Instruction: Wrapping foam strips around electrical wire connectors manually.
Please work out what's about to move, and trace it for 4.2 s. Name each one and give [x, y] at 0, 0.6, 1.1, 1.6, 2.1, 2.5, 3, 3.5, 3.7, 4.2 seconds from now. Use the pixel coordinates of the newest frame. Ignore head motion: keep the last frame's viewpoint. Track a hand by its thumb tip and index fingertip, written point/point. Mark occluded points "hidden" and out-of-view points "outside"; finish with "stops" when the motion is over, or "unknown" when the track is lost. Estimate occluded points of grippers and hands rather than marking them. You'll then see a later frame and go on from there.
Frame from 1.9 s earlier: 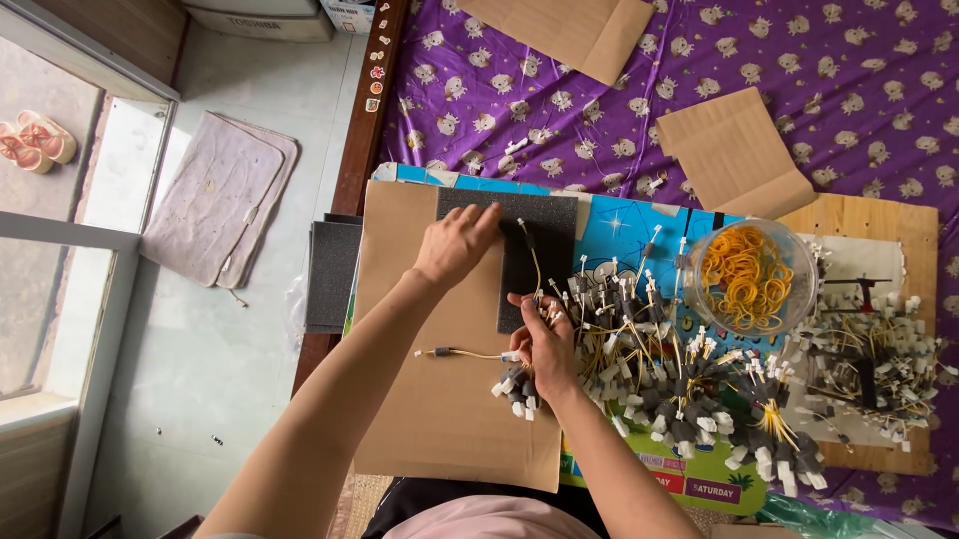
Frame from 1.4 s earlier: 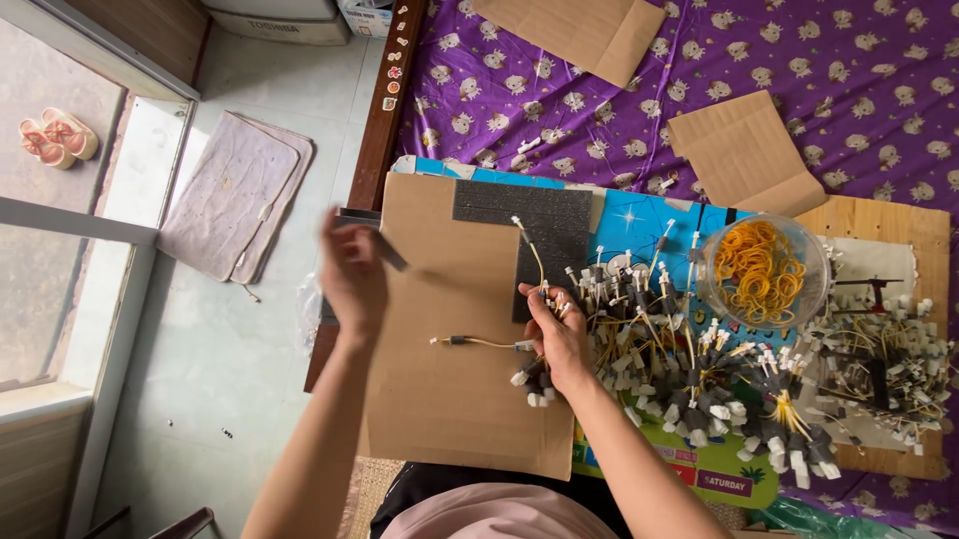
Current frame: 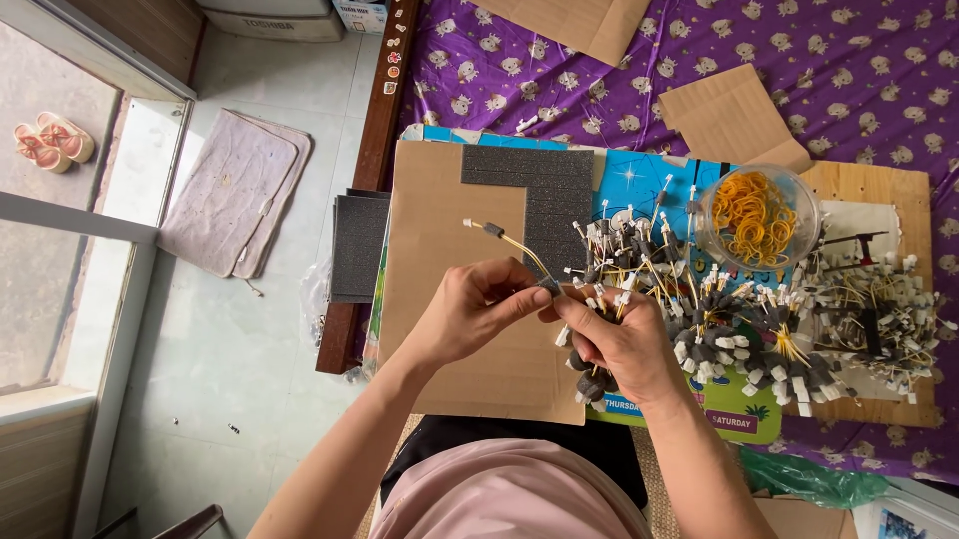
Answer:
yellow wire with white connectors: [520, 247] [517, 256] [499, 300] [515, 346] [517, 283] [504, 281] [491, 322] [570, 345] hidden hidden
yellow wire with white connectors: [497, 300] [497, 300] [497, 300] [497, 300] [497, 300] [497, 300] [497, 300] [497, 300] [497, 300] [524, 309]
left hand: [544, 296]/[534, 300] [545, 287]/[534, 294] [535, 303]/[551, 289] [515, 275]/[528, 227] [554, 346]/[563, 328] [545, 334]/[557, 277] [548, 325]/[560, 282] [575, 364]/[565, 391] [535, 319]/[530, 317] [514, 294]/[512, 288]
right hand: [567, 307]/[553, 297] [549, 315]/[545, 306] [592, 302]/[579, 294] [577, 316]/[576, 319] [592, 285]/[588, 289] [582, 306]/[580, 304] [584, 298]/[577, 306] [597, 283]/[578, 278] [591, 287]/[582, 286] [539, 317]/[539, 323]

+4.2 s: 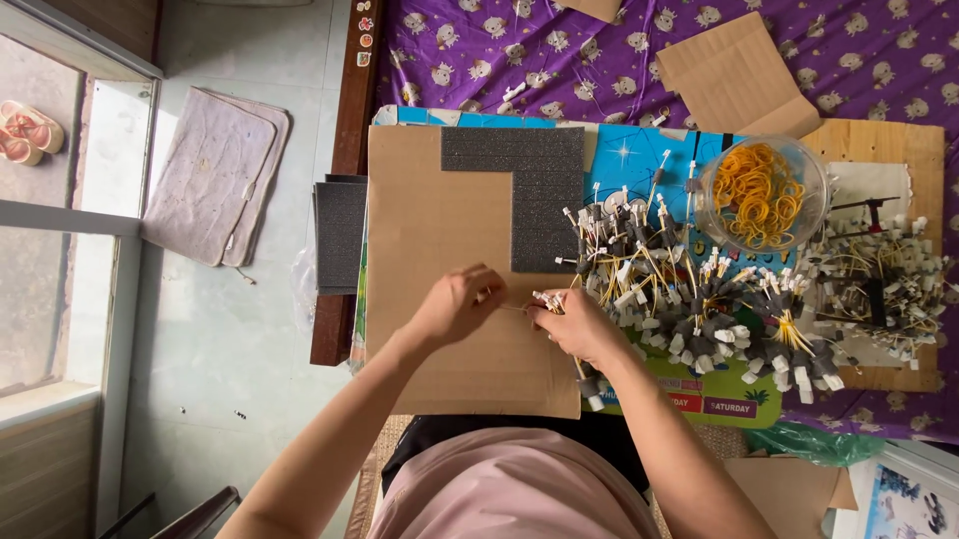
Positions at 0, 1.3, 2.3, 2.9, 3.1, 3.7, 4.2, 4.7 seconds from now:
bundle of foam-wrapped yellow wires: [574, 347] [565, 342] [567, 366] [577, 365] [582, 352] [583, 384] [597, 370] [574, 365]
yellow wire with white connectors: [511, 305] [531, 246] [497, 330] [483, 323] [483, 325] [439, 458] [472, 421] [461, 371]
dark gray foam strip: hidden [514, 259] [520, 338] [532, 299] [525, 300] [522, 307] [528, 321] [545, 298]
left hand: [499, 291]/[497, 285] [511, 257]/[507, 219] [534, 322]/[523, 342] [524, 301]/[500, 322] [530, 304]/[494, 316] [507, 291]/[519, 270] [508, 306]/[516, 255] [528, 336]/[535, 315]
right hand: [528, 313]/[528, 318] [565, 272]/[548, 274] [568, 286]/[559, 302] [552, 312]/[535, 297] [539, 323]/[527, 302] [561, 329]/[552, 335] [557, 320]/[562, 326] [584, 295]/[582, 303]

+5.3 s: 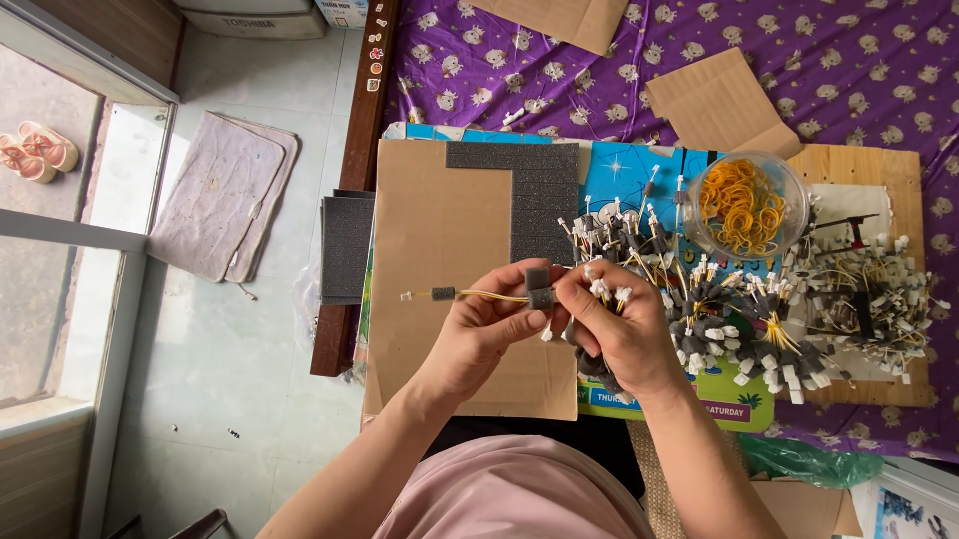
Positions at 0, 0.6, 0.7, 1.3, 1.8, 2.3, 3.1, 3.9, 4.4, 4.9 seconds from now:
bundle of foam-wrapped yellow wires: [599, 329] [608, 338] [609, 340] [638, 352] [566, 380] [568, 369] [547, 316] [561, 316] [572, 346] [577, 363]
yellow wire with white connectors: [482, 293] [488, 298] [521, 287] hidden hidden hidden hidden hidden hidden hidden
yellow wire with white connectors: hidden hidden hidden [569, 285] [531, 291] [526, 303] [544, 223] [550, 222] [567, 226] [540, 239]
yellow wire with white connectors: hidden hidden hidden hidden [524, 298] [519, 301] [469, 302] stops
dark gray foam strip: hidden hidden hidden hidden hidden hidden [477, 161] [409, 193] [510, 303] [559, 296]
left hand: [539, 320]/[545, 263] [540, 311]/[544, 295] [552, 331]/[557, 323] [560, 319]/[548, 305] [519, 316]/[515, 335] [508, 282]/[515, 284] [508, 169]/[506, 151] [403, 180]/[394, 166] [512, 281]/[515, 284] [550, 303]/[536, 298]
right hand: [567, 290]/[561, 296] [572, 276]/[562, 294] [594, 267]/[570, 270] [624, 290]/[613, 289] [532, 328]/[524, 334] [533, 327]/[524, 343] [527, 259]/[516, 254] [536, 259]/[522, 256] [572, 274]/[550, 290] [591, 297]/[555, 277]

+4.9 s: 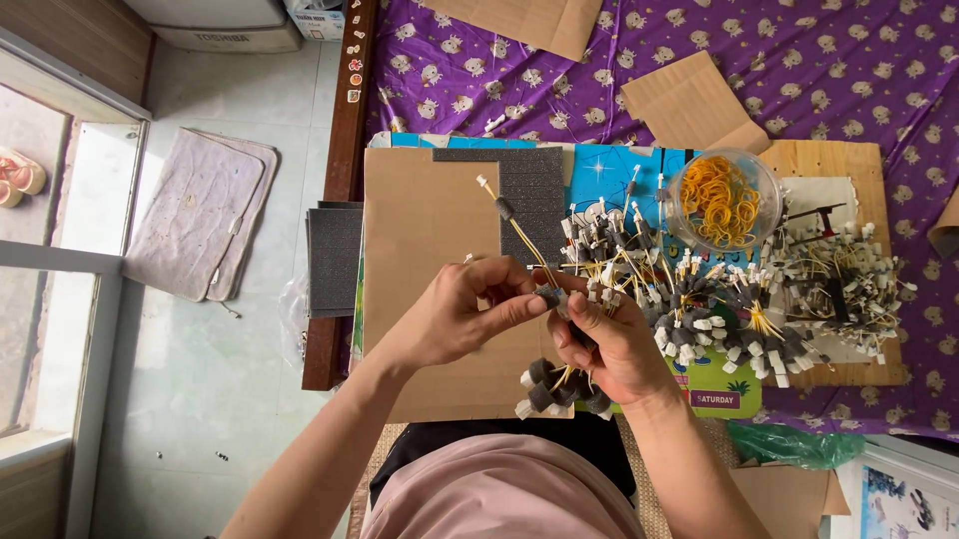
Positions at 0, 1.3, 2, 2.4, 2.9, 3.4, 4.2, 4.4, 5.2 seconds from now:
bundle of foam-wrapped yellow wires: [569, 362] [575, 353] [581, 360] [596, 359] [590, 335] [596, 362] [606, 324] [592, 341] [597, 337]
yellow wire with white connectors: [527, 244] [521, 241] [487, 298] [509, 340] [505, 267] [511, 263] [521, 256] [501, 265] [499, 308]
dark gray foam strip: [548, 298] [550, 288] [544, 299] [529, 300] [553, 298] [522, 300] [569, 283] [562, 279] [556, 287]
left hand: [540, 306]/[527, 301] [549, 297]/[528, 303] [517, 295]/[526, 278] [504, 262]/[517, 236] [540, 343]/[546, 322] [502, 245]/[497, 220] [553, 340]/[562, 309] [542, 323]/[563, 303] [554, 316]/[554, 243]
right hand: [580, 297]/[543, 280] [571, 307]/[559, 292] [590, 296]/[571, 296] [567, 320]/[565, 329] [584, 283]/[580, 288] [563, 352]/[555, 347] [597, 267]/[592, 278] [599, 271]/[591, 282] [592, 277]/[578, 280]

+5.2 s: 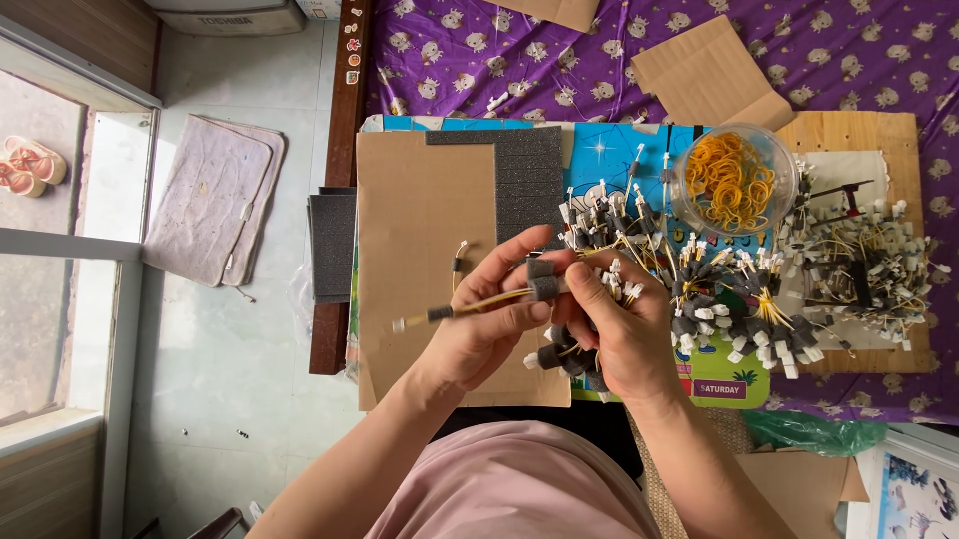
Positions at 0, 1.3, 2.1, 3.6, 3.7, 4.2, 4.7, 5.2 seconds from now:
bundle of foam-wrapped yellow wires: [584, 332] [566, 336] [539, 320] [535, 317] [532, 314] [543, 301] [547, 308] [565, 319]
yellow wire with white connectors: [454, 284] [460, 297] [478, 260] [487, 229] [483, 214] [469, 206] [464, 205] [472, 314]
dark gray foam strip: hidden hidden [481, 133] [481, 290] [482, 282] [489, 270] [499, 252] [500, 264]
left hand: [538, 311]/[541, 233] [465, 274]/[452, 265] [488, 142]/[484, 126] [493, 273]/[490, 297] [498, 260]/[495, 288] [503, 247]/[501, 270] [498, 271]/[501, 254] [484, 265]/[514, 226]
right hand: [579, 269]/[566, 272] [541, 284]/[530, 275] [506, 267]/[498, 274] [536, 254]/[523, 240] [538, 249]/[520, 230] [524, 256]/[513, 231] [541, 251]/[531, 239] [535, 280]/[536, 287]

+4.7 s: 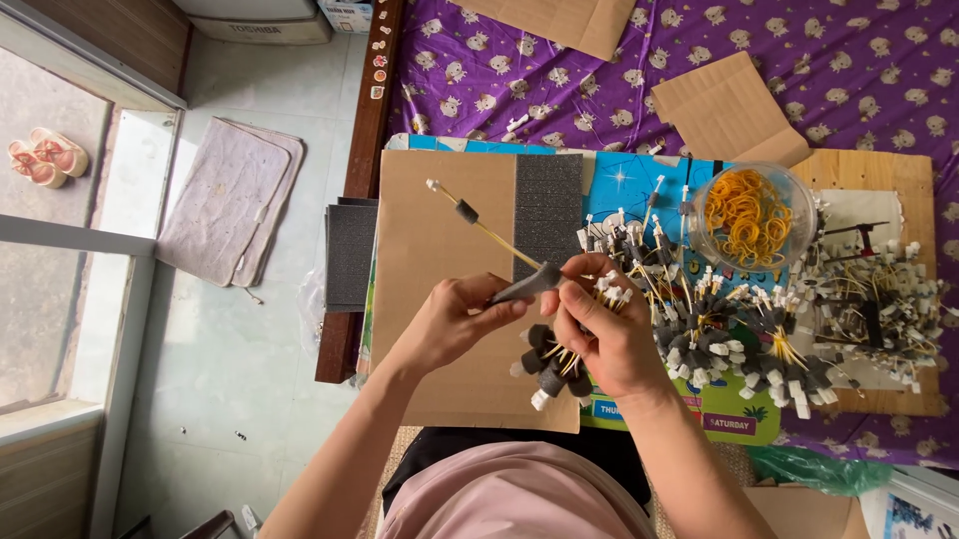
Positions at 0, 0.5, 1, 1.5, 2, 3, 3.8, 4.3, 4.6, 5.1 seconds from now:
bundle of foam-wrapped yellow wires: [572, 346] [588, 357] [595, 332] [594, 335] [591, 341] [578, 363] [612, 352] [575, 368] [581, 362] [595, 373]
yellow wire with white connectors: [498, 240] [496, 346] [502, 298] [508, 248] [489, 297] hidden hidden hidden hidden hidden
dark gray foam strip: [526, 284] [527, 298] [553, 292] [563, 264] [546, 285] hidden hidden hidden hidden hidden
dark gray foam strip: hidden hidden hidden hidden hidden hidden [563, 267] [553, 247] [448, 247] [509, 338]
left hand: [523, 304]/[526, 285] [512, 298]/[544, 261] [549, 308]/[562, 278] [550, 326]/[558, 260] [543, 310]/[547, 256] [546, 329]/[541, 329] [574, 280]/[567, 264] [547, 247]/[546, 219] [422, 231]/[400, 209] [532, 316]/[533, 301]
right hand: [570, 289]/[559, 275] [561, 316]/[561, 321] [574, 285]/[576, 293] [587, 289]/[588, 288] [573, 289]/[569, 295] [556, 320]/[559, 320] [593, 307]/[599, 303] [555, 316]/[557, 324] [566, 307]/[562, 315] [587, 310]/[576, 313]

